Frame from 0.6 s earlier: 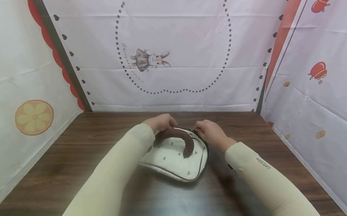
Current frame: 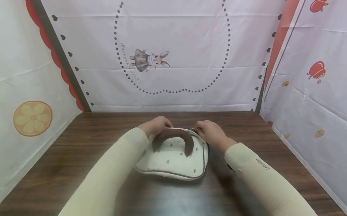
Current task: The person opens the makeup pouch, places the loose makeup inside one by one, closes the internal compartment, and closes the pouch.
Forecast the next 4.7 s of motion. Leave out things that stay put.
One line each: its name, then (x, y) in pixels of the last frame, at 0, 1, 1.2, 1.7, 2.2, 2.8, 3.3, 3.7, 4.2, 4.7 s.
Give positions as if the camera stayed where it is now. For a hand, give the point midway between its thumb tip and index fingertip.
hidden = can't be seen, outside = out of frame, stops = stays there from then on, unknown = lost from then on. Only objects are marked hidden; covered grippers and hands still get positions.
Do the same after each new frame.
white makeup pouch with brown handle: (172, 154) (168, 151) (168, 150) (168, 148) (168, 146) (168, 146) (167, 150) stops
left hand: (169, 132) (158, 127) (157, 126) (154, 124) (151, 122) (151, 124) (149, 134) (162, 129) (157, 126) (153, 123)
right hand: (195, 131) (203, 136) (204, 136) (204, 138) (203, 143) (202, 146) (203, 140) (202, 136) (201, 134) (200, 137)

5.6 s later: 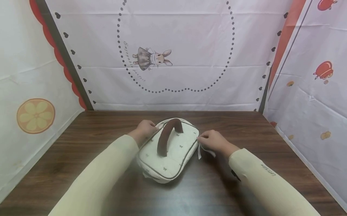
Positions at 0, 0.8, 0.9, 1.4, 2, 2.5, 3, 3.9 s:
white makeup pouch with brown handle: (169, 150) (172, 152) (173, 153) (180, 153) (182, 153) (181, 153) (182, 152) hidden
left hand: (154, 129) (155, 137) (155, 139) (157, 148) (147, 126) (157, 120) (156, 123) unknown
right hand: (196, 140) (193, 135) (193, 132) (191, 129) (197, 132) (209, 161) (209, 161) unknown

